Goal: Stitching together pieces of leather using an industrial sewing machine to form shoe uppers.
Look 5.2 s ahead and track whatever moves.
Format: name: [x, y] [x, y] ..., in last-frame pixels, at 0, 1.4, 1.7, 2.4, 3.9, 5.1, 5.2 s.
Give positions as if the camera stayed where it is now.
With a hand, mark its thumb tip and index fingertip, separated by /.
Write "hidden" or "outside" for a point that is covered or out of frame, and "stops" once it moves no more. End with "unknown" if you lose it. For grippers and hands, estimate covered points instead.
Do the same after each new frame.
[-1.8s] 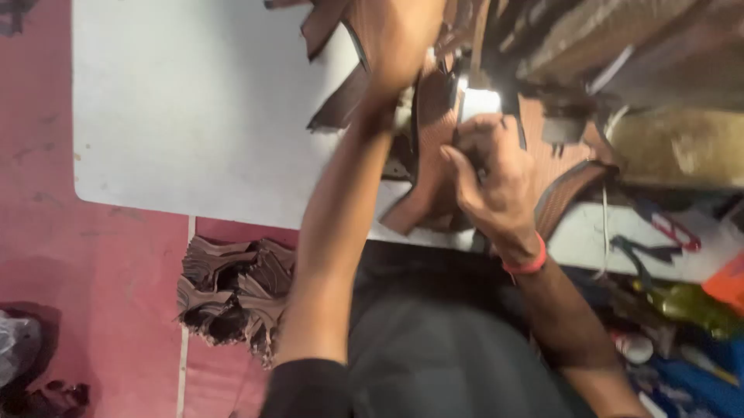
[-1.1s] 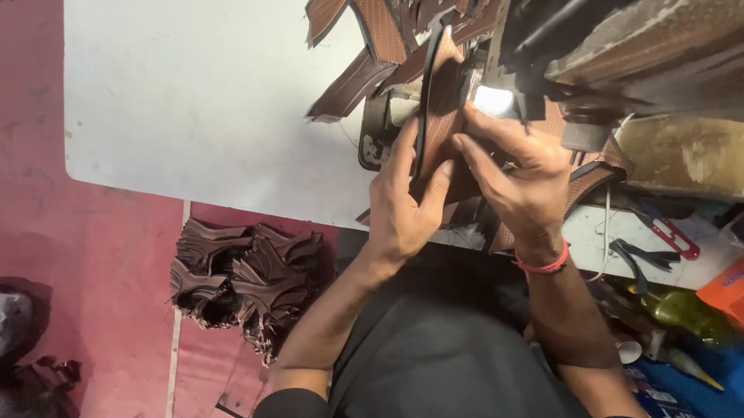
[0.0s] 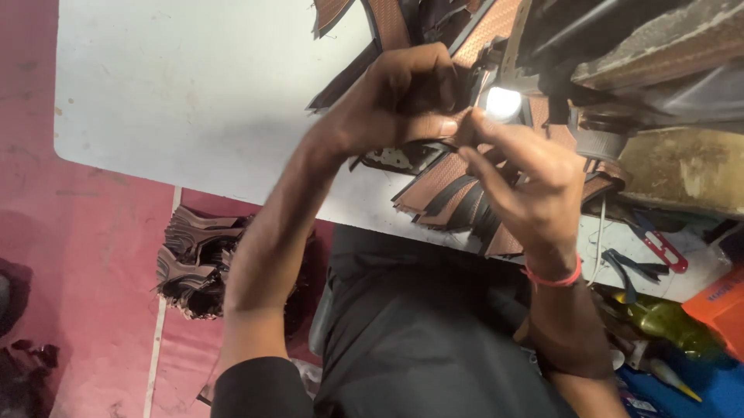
brown woven leather sandal upper: [448, 93] [414, 72] [449, 55] [450, 54] [461, 75] [438, 48] [442, 44]
left hand: [458, 126]/[450, 103] [463, 104]/[451, 79] [454, 97]/[462, 47] [462, 109]/[462, 87] [452, 156]/[445, 117] [464, 109]/[455, 67] [463, 95]/[456, 51]

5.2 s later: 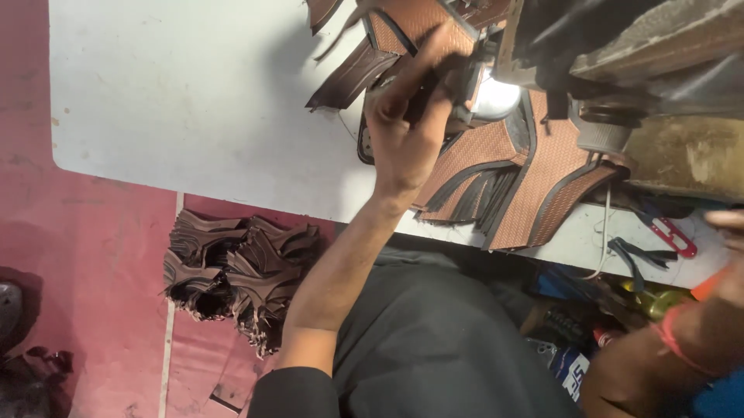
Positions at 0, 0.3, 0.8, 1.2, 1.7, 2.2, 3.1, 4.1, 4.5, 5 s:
brown woven leather sandal upper: [428, 35] [444, 29] [465, 26] [422, 131] [436, 153] [438, 148] [452, 131] [456, 41] [458, 25] [462, 16]
left hand: [452, 87]/[442, 42] [459, 65]/[445, 19] [458, 26]/[478, 18] [446, 115]/[449, 83] [437, 128]/[437, 94] [426, 145]/[419, 105] [444, 111]/[423, 56] [438, 122]/[437, 87] [446, 90]/[446, 47] [454, 63]/[447, 30]

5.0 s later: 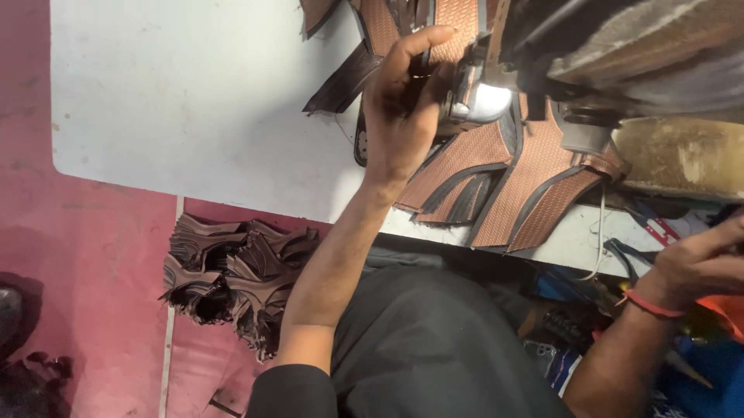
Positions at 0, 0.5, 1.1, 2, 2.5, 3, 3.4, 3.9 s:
brown woven leather sandal upper: [456, 23] [452, 18] [452, 18] [452, 18] [452, 18] [421, 3] [394, 20] [394, 20]
brown woven leather sandal upper: [542, 160] [552, 168] [499, 192] [440, 170] [440, 170] [432, 156] [434, 144] [431, 146]
left hand: [449, 68]/[441, 37] [539, 207]/[518, 176] [466, 227]/[468, 192] [449, 111]/[443, 74] [447, 108]/[438, 75] outside [384, 35]/[348, 2] [438, 170]/[400, 115]

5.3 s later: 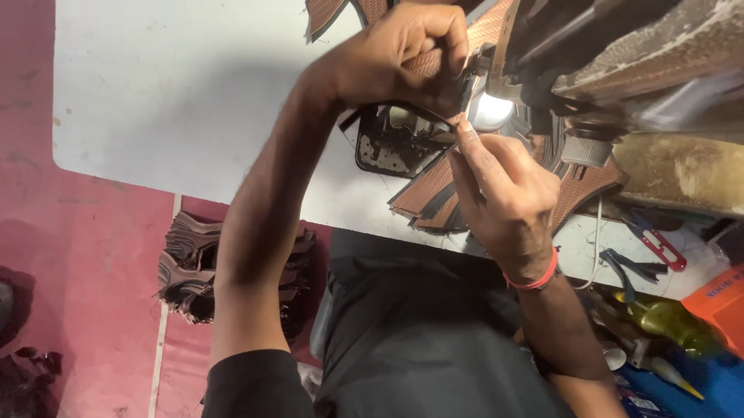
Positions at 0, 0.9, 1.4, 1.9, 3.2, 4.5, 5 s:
brown woven leather sandal upper: [442, 70] [404, 80] [436, 61] [431, 63] [444, 76] [424, 52] [445, 43]
left hand: [450, 100]/[449, 73] [449, 112]/[435, 96] [442, 114]/[452, 85] [446, 117]/[446, 87] [445, 155]/[434, 118] [451, 107]/[445, 61] [461, 79]/[451, 38]
right hand: [454, 151]/[460, 119] [628, 158]/[635, 155] [713, 230]/[706, 237] [716, 262]/[718, 257] [465, 136]/[476, 112] [577, 190]/[598, 170] unknown

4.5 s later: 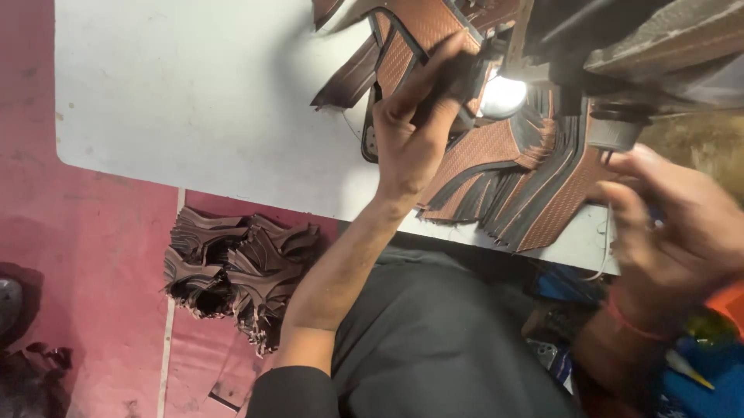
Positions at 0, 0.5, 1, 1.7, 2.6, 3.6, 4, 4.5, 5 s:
brown woven leather sandal upper: [430, 37] [446, 28] [475, 15] [445, 148] [457, 140] [459, 64] [465, 46] [472, 35] [472, 23]
left hand: [458, 94]/[452, 46] [468, 65]/[458, 22] [461, 18]/outside [456, 124]/[458, 86] [453, 127]/[441, 84] [454, 134]/[446, 103] [456, 140]/[457, 102] [462, 107]/[460, 66] [476, 68]/[477, 26]

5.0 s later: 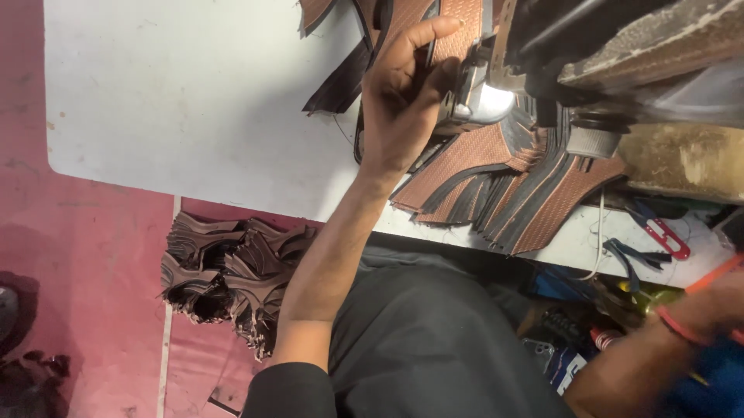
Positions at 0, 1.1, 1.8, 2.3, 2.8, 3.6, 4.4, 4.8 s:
brown woven leather sandal upper: [457, 26] [442, 14] [442, 14] [442, 14] [442, 14] [415, 2] [405, 20] [405, 20]
brown woven leather sandal upper: [567, 188] [625, 159] [451, 201] [438, 180] [438, 170] [436, 151] [451, 138] [457, 121]
left hand: [456, 70]/[456, 28] [561, 205]/[581, 150] [448, 143]/[441, 103] [437, 128]/[430, 95] [437, 119]/[432, 92] outside [443, 150]/[424, 95] [443, 153]/[417, 98]
right hand: [738, 231]/[733, 224] outside [464, 160]/[455, 158] [649, 173]/[661, 145] [595, 174]/[618, 145] [445, 135]/[466, 148] [460, 134]/[475, 106] [465, 131]/[476, 103]

